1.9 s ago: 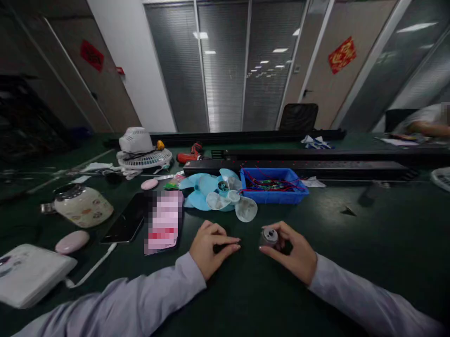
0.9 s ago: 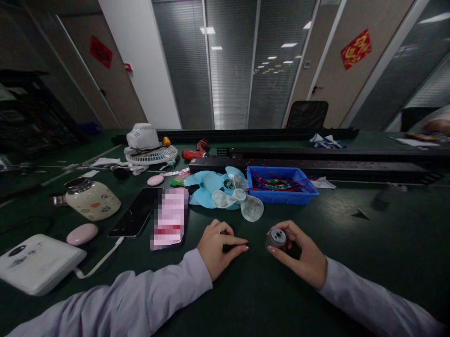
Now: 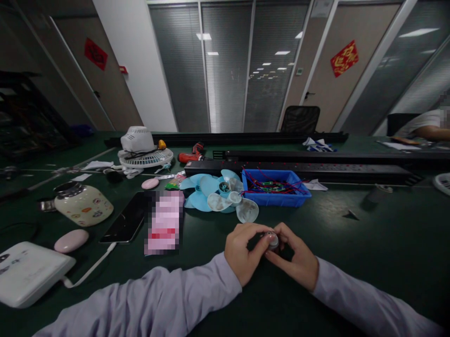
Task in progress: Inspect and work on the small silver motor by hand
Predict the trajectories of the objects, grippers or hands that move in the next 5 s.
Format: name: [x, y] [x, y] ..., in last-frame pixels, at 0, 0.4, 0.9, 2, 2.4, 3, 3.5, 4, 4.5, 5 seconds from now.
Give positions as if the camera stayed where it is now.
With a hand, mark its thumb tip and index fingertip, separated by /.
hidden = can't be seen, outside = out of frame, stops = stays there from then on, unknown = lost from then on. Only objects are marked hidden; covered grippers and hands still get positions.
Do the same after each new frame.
small silver motor: [272, 242] [272, 242] [272, 243] [267, 266] [267, 267] [269, 269] [269, 263] [265, 258] [261, 258] [259, 256]
left hand: [270, 236]/[274, 233] [271, 236]/[275, 233] [273, 239]/[277, 235] [245, 259]/[247, 253] [269, 261]/[275, 259] [269, 261]/[277, 259] [268, 261]/[276, 258] [263, 254]/[271, 250] [239, 256]/[244, 249] [258, 245]/[264, 240]
right hand: [266, 251]/[271, 244] [265, 251]/[271, 245] [266, 251]/[272, 245] [260, 282]/[266, 263] [260, 283]/[268, 264] [255, 281]/[272, 261] [252, 277]/[268, 261] [251, 274]/[262, 258] [254, 277]/[260, 257] [249, 274]/[259, 256]

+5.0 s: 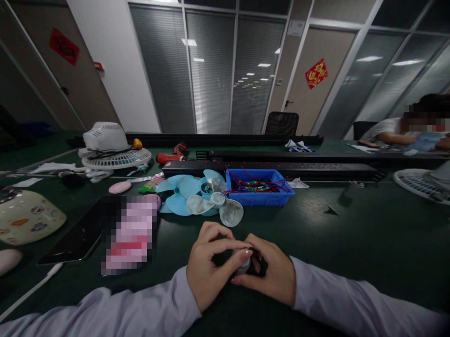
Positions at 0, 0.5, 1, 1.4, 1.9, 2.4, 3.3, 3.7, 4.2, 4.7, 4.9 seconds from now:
small silver motor: [243, 262] [239, 255] [239, 245] stops
left hand: [241, 249]/[247, 243] [233, 246]/[238, 242] [237, 239]/[244, 231] [234, 247]/[245, 232] [242, 261]/[231, 224] [242, 261]/[241, 238] [243, 262]/[242, 240] [237, 250]/[239, 230] [222, 241]/[227, 235] [217, 241]/[223, 235] [233, 241]/[239, 236]
right hand: [233, 285]/[244, 261] [232, 273]/[232, 248] [235, 261]/[232, 231] [246, 243]/[239, 228] [250, 234]/[247, 234] [262, 250]/[257, 246] [239, 238]/[232, 237] [237, 265]/[234, 236] [235, 264]/[233, 238] stops

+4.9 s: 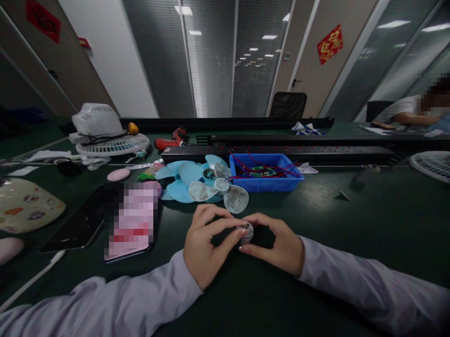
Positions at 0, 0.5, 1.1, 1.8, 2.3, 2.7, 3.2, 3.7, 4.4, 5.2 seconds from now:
left hand: [240, 228]/[246, 223] [243, 227]/[250, 221] [223, 235]/[230, 228] [243, 227]/[250, 221] [231, 221]/[237, 214] [219, 237]/[225, 229] [246, 229]/[252, 224] [243, 227]/[250, 222] [220, 243]/[225, 237] [242, 228]/[248, 223]

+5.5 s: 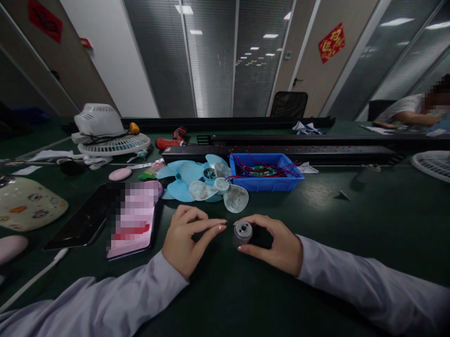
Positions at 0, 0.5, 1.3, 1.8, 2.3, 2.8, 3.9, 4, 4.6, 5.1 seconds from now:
left hand: [220, 228]/[227, 222] [236, 226]/[244, 220] [241, 227]/[247, 220] [220, 224]/[226, 221] [224, 223]/[229, 221] [243, 228]/[248, 224] [238, 224]/[243, 221] [230, 225]/[235, 220] [232, 224]/[238, 216] [241, 227]/[250, 218]

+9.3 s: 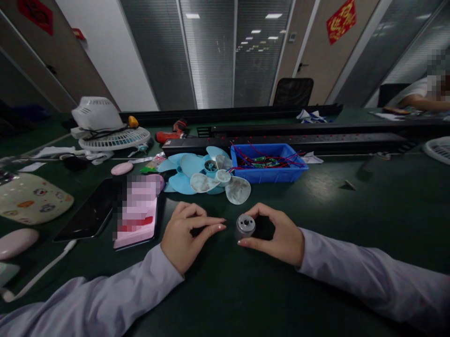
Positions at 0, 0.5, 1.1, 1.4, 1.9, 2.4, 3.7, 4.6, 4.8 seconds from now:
left hand: [220, 224]/[225, 219] [244, 221]/[253, 216] [244, 218]/[250, 213] [234, 215]/[240, 211] [226, 216]/[229, 211] [243, 217]/[249, 212] [239, 216]/[246, 212] [241, 216]/[245, 215] [242, 220]/[250, 211]

